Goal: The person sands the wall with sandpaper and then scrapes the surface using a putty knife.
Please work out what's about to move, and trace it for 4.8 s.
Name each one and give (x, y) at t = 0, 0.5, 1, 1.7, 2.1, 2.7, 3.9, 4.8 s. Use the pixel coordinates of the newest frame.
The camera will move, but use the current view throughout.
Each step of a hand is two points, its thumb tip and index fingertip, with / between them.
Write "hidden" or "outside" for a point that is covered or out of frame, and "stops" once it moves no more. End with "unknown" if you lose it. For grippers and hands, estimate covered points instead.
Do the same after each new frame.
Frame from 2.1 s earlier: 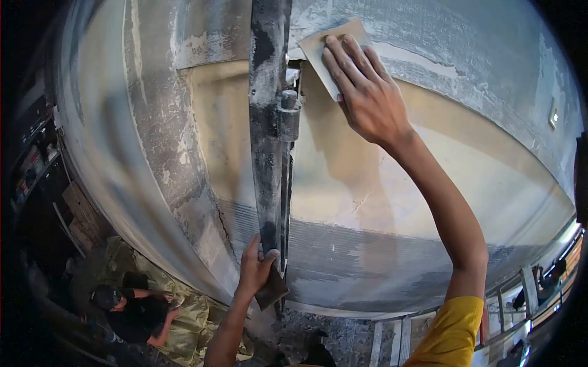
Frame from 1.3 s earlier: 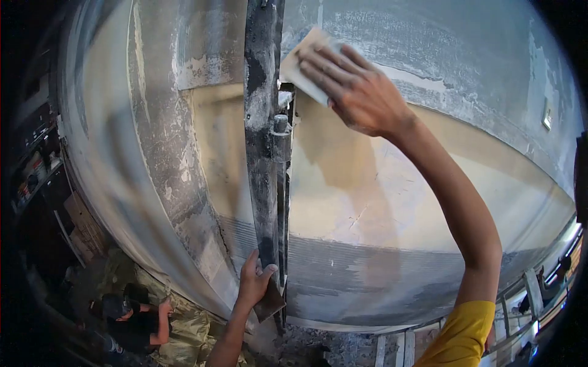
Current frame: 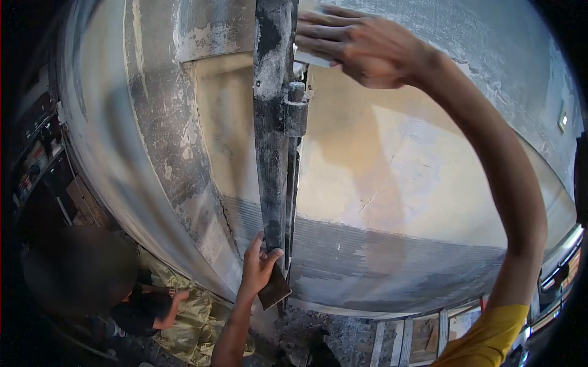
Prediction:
sheet of sandpaper: (317, 41) (332, 31) (359, 12) (385, 17) (350, 50) (369, 56) (315, 20) (379, 23)
right hand: (337, 59)/(305, 40) (361, 53)/(323, 23) (376, 48)/(355, 4) (377, 50)/(371, 4) (375, 87)/(346, 50) (388, 91)/(365, 54) (313, 45)/(300, 3) (396, 65)/(381, 23)

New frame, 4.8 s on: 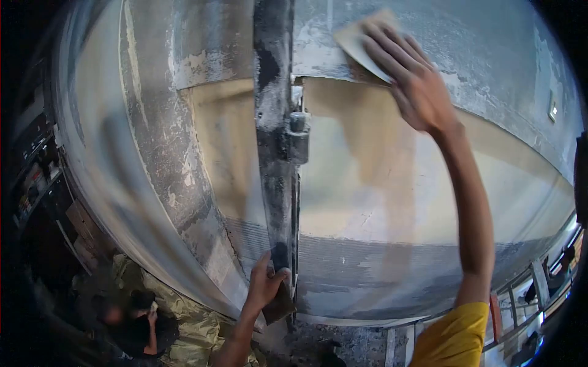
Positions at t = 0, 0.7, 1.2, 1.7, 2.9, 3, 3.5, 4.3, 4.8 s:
sheet of sandpaper: (369, 44) (305, 64) (342, 70) (356, 64) (366, 55) (352, 60) (480, 176) (412, 148) (405, 161)
right hand: (388, 84)/(371, 45) (316, 79)/(282, 56) (368, 98)/(334, 83) (384, 89)/(353, 70) (339, 87)/(356, 43) (342, 97)/(349, 51) (487, 182)/(489, 156) (391, 157)/(421, 135) (378, 183)/(400, 147)

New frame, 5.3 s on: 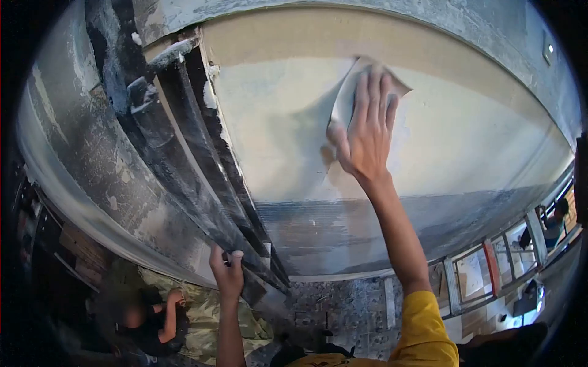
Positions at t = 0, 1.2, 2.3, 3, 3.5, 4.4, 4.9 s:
sheet of sandpaper: (367, 95) (400, 100) (399, 115) (310, 147) (339, 145) (337, 123) (387, 135)
right hand: (320, 128)/(353, 81) (349, 92)/(409, 78) (348, 120)/(403, 100) (275, 171)/(311, 136) (305, 170)/(341, 133) (304, 151)/(342, 108) (345, 149)/(392, 124)

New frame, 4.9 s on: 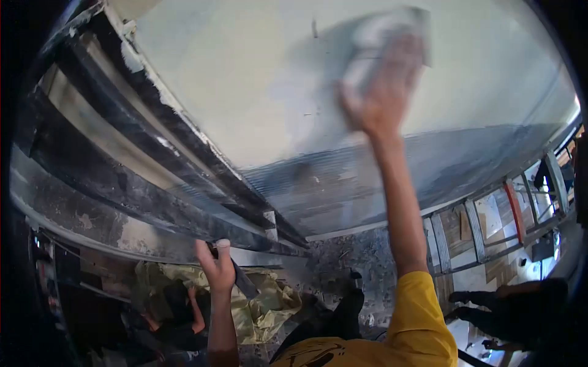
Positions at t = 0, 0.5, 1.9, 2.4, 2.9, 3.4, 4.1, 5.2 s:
sheet of sandpaper: (390, 48) (408, 85) (400, 87) (398, 101) (374, 110) (369, 122) (297, 125) (392, 109)
left hand: (224, 237)/(216, 225) (224, 235)/(219, 230) (222, 239)/(217, 230) (218, 239)/(206, 228) (220, 238)/(211, 226) (220, 238)/(211, 224) (211, 246)/(198, 237) (218, 242)/(200, 226)
right hand: (334, 76)/(393, 34) (346, 96)/(412, 69) (355, 94)/(401, 71) (364, 102)/(408, 94) (334, 118)/(379, 110) (337, 130)/(374, 115) (273, 138)/(308, 105) (374, 114)/(414, 95)

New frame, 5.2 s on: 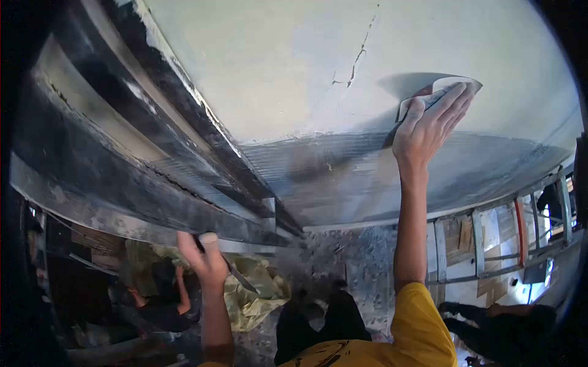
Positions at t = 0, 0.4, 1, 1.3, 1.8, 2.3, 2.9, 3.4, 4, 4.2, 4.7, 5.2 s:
sheet of sandpaper: (437, 95) (407, 81) (423, 106) (408, 98) (385, 36) (447, 22) (307, 43) (338, 77) (399, 96) (371, 104) (330, 110) (471, 104)
wide metal putty knife: (241, 278) (235, 261) (228, 227) (232, 241) (234, 262) (230, 287) (237, 285) (238, 281) (234, 284) (239, 280) stops
left hand: (205, 233)/(184, 210) (198, 221)/(191, 195) (199, 234)/(190, 194) (194, 225)/(195, 193) (194, 229)/(173, 203) (207, 237)/(195, 210) (210, 234)/(209, 222) (201, 231)/(195, 211) (203, 227)/(198, 206) (202, 227)/(199, 209) (199, 227)/(196, 208) (191, 226)/(170, 207)
right hand: (417, 97)/(462, 85) (378, 92)/(412, 58) (384, 97)/(415, 76) (365, 97)/(382, 70) (359, 62)/(375, 18) (386, 27)/outside (251, 90)/(277, 31) (306, 107)/(336, 58) (347, 120)/(394, 85) (303, 119)/(361, 91) (272, 148)/(327, 102) (419, 108)/(465, 88)

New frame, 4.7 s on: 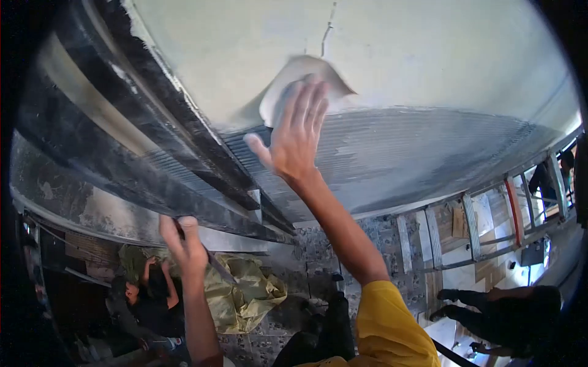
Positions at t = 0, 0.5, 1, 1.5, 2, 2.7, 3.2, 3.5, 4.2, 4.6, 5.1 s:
sheet of sandpaper: (303, 90) (446, 74) (367, 50) (310, 82) (385, 89) (252, 112) (265, 94) (353, 81) (348, 51) (365, 201) hidden
wide metal putty knife: (221, 270) (220, 268) (219, 267) (218, 266) (218, 267) (217, 267) (214, 267) (217, 267) (226, 276) (356, 302) (228, 252)
left hand: (182, 215)/(179, 198) (175, 216)/(155, 200) (176, 213)/(160, 193) (185, 214)/(179, 198) (188, 214)/(187, 198) (187, 211)/(182, 197) (186, 211)/(184, 200) (187, 213)/(188, 207) (183, 218)/(158, 196) (350, 215)/(327, 208) (166, 187)/(123, 188)
right hand: (249, 131)/(300, 82) (393, 82)/(439, 61) (336, 81)/(402, 50) (280, 124)/(321, 79) (339, 122)/(379, 95) (243, 154)/(275, 112) (256, 148)/(275, 99) (291, 112)/(344, 88) (345, 94)/(354, 68) (382, 209)/(364, 194) unknown

